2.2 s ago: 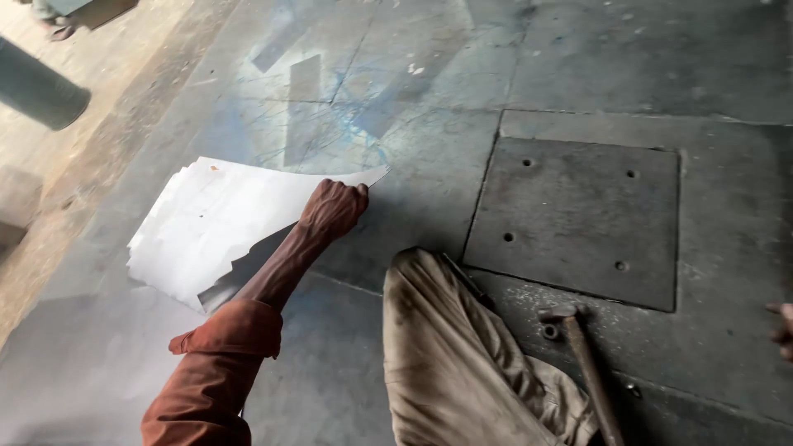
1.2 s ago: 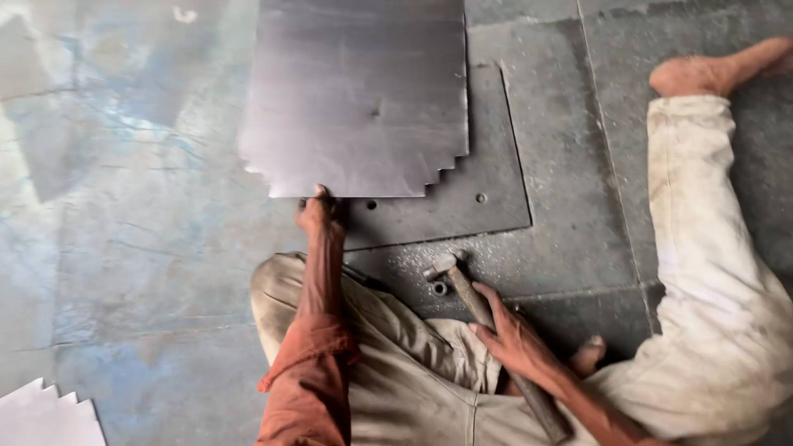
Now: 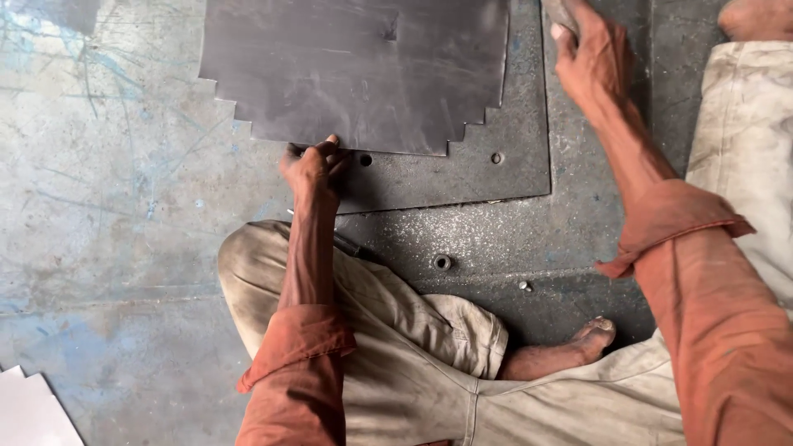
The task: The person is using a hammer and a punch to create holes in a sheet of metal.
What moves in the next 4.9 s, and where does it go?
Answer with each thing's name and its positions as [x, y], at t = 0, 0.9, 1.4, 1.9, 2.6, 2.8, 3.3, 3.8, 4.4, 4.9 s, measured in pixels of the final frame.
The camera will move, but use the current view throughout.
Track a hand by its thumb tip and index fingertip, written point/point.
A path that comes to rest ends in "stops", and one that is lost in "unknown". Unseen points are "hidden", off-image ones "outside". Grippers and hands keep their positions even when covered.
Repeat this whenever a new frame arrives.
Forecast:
notched metal sheet: [357, 64] [352, 72] [356, 77] [358, 86] [368, 105] [366, 101] [373, 113] [384, 111] [511, 110] [516, 110]
ball-peen hammer: [564, 19] [562, 57] [565, 77] [564, 105] [560, 148] [541, 163] [530, 174] [513, 193] [537, 195] [494, 192]
left hand: [333, 140]/[317, 136] [332, 139]/[314, 134] [334, 140]/[316, 134] [335, 137]/[315, 130] [340, 138]/[322, 133] [340, 138]/[315, 128] [338, 135]/[318, 129] [341, 135]/[321, 127] [397, 147]/[396, 133] [358, 161]/[398, 118]
right hand: [564, 42]/outside [568, 70]/[566, 31] [562, 82]/[563, 40] [568, 110]/[567, 81] [558, 161]/[553, 129] [544, 162]/[542, 131] [529, 179]/[523, 147] [520, 194]/[511, 167] [539, 210]/[530, 177] [505, 203]/[496, 175]

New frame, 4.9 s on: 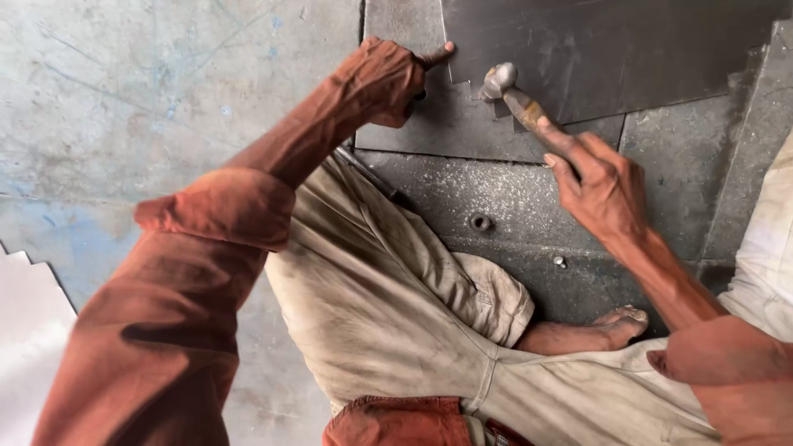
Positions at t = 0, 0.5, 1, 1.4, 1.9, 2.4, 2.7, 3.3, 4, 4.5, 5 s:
notched metal sheet: [595, 52] [600, 55] [593, 63] [655, 32] [590, 44] [573, 8] stops
ball-peen hammer: [560, 145] [539, 131] [584, 304] [564, 307] [564, 307] [564, 307] [567, 308] [734, 282] [717, 98] [527, 309] [527, 309]
tapered steel punch: [369, 175] [369, 175] [369, 175] [369, 175] [392, 181] [466, 27] [461, 36] [501, 46] [498, 55] outside outside
small dark metal nut: [481, 223] [481, 223] [481, 223] [486, 120] hidden hidden hidden hidden hidden hidden hidden
small silver rivet: [560, 261] [560, 261] [560, 261] [560, 261] [560, 261] [560, 261] [560, 261] [560, 261] [560, 261] [560, 261] [476, 70]
left hand: [393, 92]/[447, 46] [415, 65]/[445, 39] [436, 41]/[433, 43] [477, 6]/[468, 20] [382, 139]/[369, 143] [466, 62]/[455, 26] [460, 27]/[462, 17] [500, 54]/[497, 35] [504, 72]/[496, 45] [460, 15]/[468, 0] outside
right hand: [554, 162]/[551, 129] [530, 152]/[520, 117] [560, 254]/[561, 216] [472, 156]/[488, 134] [556, 105]/[543, 117] [545, 156]/[538, 161] [534, 275]/[554, 231] [699, 238]/[698, 190] [641, 155]/[668, 116] [543, 259]/[550, 242] [478, 91]/[481, 87]

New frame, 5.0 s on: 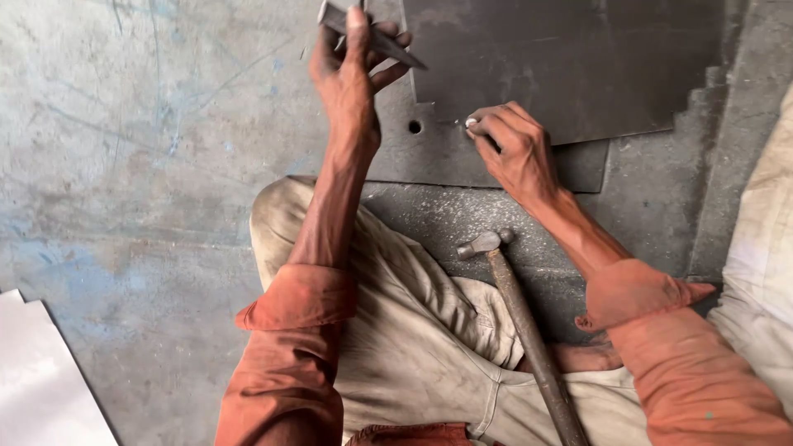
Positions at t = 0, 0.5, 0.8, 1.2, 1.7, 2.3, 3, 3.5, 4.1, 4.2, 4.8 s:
notched metal sheet: [560, 64] [560, 64] [574, 84] [592, 91] [574, 56] stops
ball-peen hammer: [530, 341] [530, 341] [530, 341] [530, 341] [530, 341] [637, 103] [540, 328] [540, 328] [540, 328] [540, 328] [564, 278]
tapered steel punch: [372, 37] [391, 49] [375, 46] [436, 57] [452, 76] [491, 92] [379, 29] [359, 13] [467, 91] [482, 96] [430, 58]
small silver rivet: [472, 124] [491, 144] [491, 144] [491, 144] [491, 144] [491, 144] [491, 144] [469, 122] hidden hidden hidden
left hand: [353, 17]/[364, 19] [382, 27]/[391, 28] [373, 29]/[360, 12] [425, 39]/[435, 34] [461, 71]/[464, 63] [492, 109]/[486, 87] [397, 28]/[399, 14] [343, 0]/outside [474, 86]/[472, 68] [486, 111]/[485, 87] [450, 83]/[455, 56]
right hand: [473, 131]/[476, 127] [484, 149]/[486, 143] [538, 143]/[525, 156] [560, 148]/[550, 161] [521, 286]/[544, 296] [657, 144]/[679, 109] [524, 232]/[526, 231] [489, 133]/[485, 122] [550, 179]/[535, 195] [534, 248]/[524, 260] [549, 235]/[559, 220]

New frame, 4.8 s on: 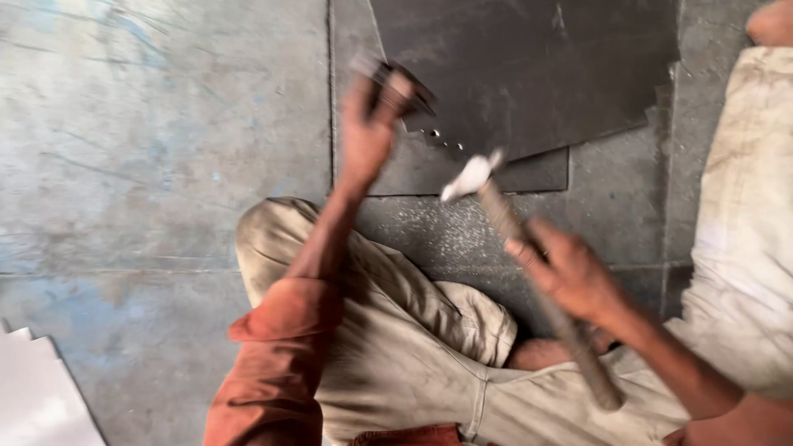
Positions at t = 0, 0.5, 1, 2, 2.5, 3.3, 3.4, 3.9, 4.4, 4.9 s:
notched metal sheet: [530, 68] [530, 68] [530, 68] [387, 76] [366, 80] [323, 81] stops
ball-peen hammer: [540, 279] [505, 320] [505, 320] [505, 320] [505, 320] [505, 320] [532, 315] [592, 186] [511, 335] [511, 335]
tapered steel punch: [396, 84] [361, 64] [381, 79] [241, 66] [370, 67] [405, 86] [413, 90] [404, 107] [375, 57] [321, 86]
small silver rivet: hidden [419, 118] [431, 132] [535, 141] [523, 149] [494, 168] [494, 168] [494, 168] [494, 168] [375, 102]
left hand: [417, 106]/[420, 82] [376, 64]/[377, 73] [389, 80]/[381, 80] [245, 52]/[251, 48] [360, 60]/[367, 53] [410, 87]/[413, 79] [419, 94]/[420, 85] [425, 115]/[426, 91] [389, 70]/[389, 51] [310, 73]/[319, 70]
right hand: [522, 238]/[531, 224] [455, 114]/[449, 117] [459, 124]/[457, 124] [544, 103]/[528, 112] [480, 92]/[472, 106] [495, 288]/[514, 278] [501, 295]/[514, 279] [567, 196]/[590, 164] [530, 233]/[532, 234] [435, 120]/[432, 119]

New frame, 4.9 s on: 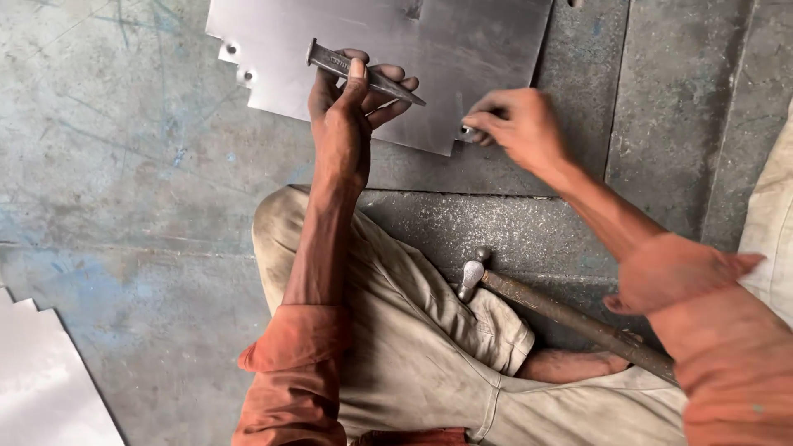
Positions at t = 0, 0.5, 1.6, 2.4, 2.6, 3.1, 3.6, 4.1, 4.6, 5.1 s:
notched metal sheet: [384, 59] [384, 59] [384, 59] [384, 59] [384, 59] [359, 84] [368, 80] stops
ball-peen hammer: [576, 322] [576, 322] [576, 322] [576, 322] [576, 322] [576, 322] [576, 322] [761, 285] [610, 199] [565, 347]
tapered steel punch: [365, 77] [394, 82] [405, 48] [418, 46] [410, 51] [443, 62] [455, 83] [485, 96] [492, 121] [491, 72]
small silver rivet: [467, 129] [453, 106] [546, 231] [457, 142] [444, 155] stops
left hand: [356, 62]/[365, 58] [401, 71]/[402, 61] [421, 50]/[425, 34] [398, 29]/[410, 21] [394, 32]/[402, 22] [430, 50]/[438, 40] [464, 80]/[464, 77] [491, 104]/[486, 78] [493, 129]/[495, 110] [500, 88]/[498, 76]
right hand: [481, 119]/[477, 117] [493, 114]/[493, 110] [548, 224]/[542, 207] [491, 126]/[494, 118] [527, 105]/[542, 90] [504, 106]/[497, 116] [519, 241]/[556, 257] [666, 257]/[680, 238] [608, 197]/[644, 161] [496, 185]/[495, 178]

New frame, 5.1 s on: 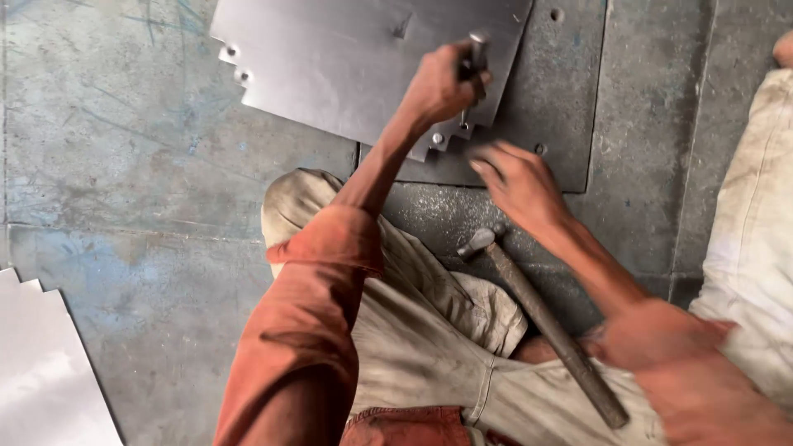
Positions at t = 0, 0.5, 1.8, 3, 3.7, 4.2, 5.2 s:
notched metal sheet: [365, 64] [365, 64] [365, 64] [365, 64] [365, 64] [394, 58] outside
ball-peen hammer: [551, 328] [551, 328] [551, 328] [571, 205] [612, 213] [541, 336] [542, 342]
tapered steel punch: [473, 68] [332, 89] [379, 91] [445, 115] [476, 97] [423, 125] [230, 44]
small silver rivet: [437, 139] [437, 139] [479, 88] hidden hidden hidden [486, 205]
left hand: [481, 82]/[479, 72] [328, 75]/[332, 72] [389, 76]/[386, 71] [445, 128]/[452, 111] [484, 94]/[475, 63] [425, 114]/[427, 93] [273, 45]/[255, 50]
right hand: [480, 173]/[480, 166] [453, 125]/[460, 124] [491, 111]/[489, 106] [542, 199]/[565, 190] [584, 199]/[602, 201] [518, 276]/[525, 262] [494, 281]/[514, 240]

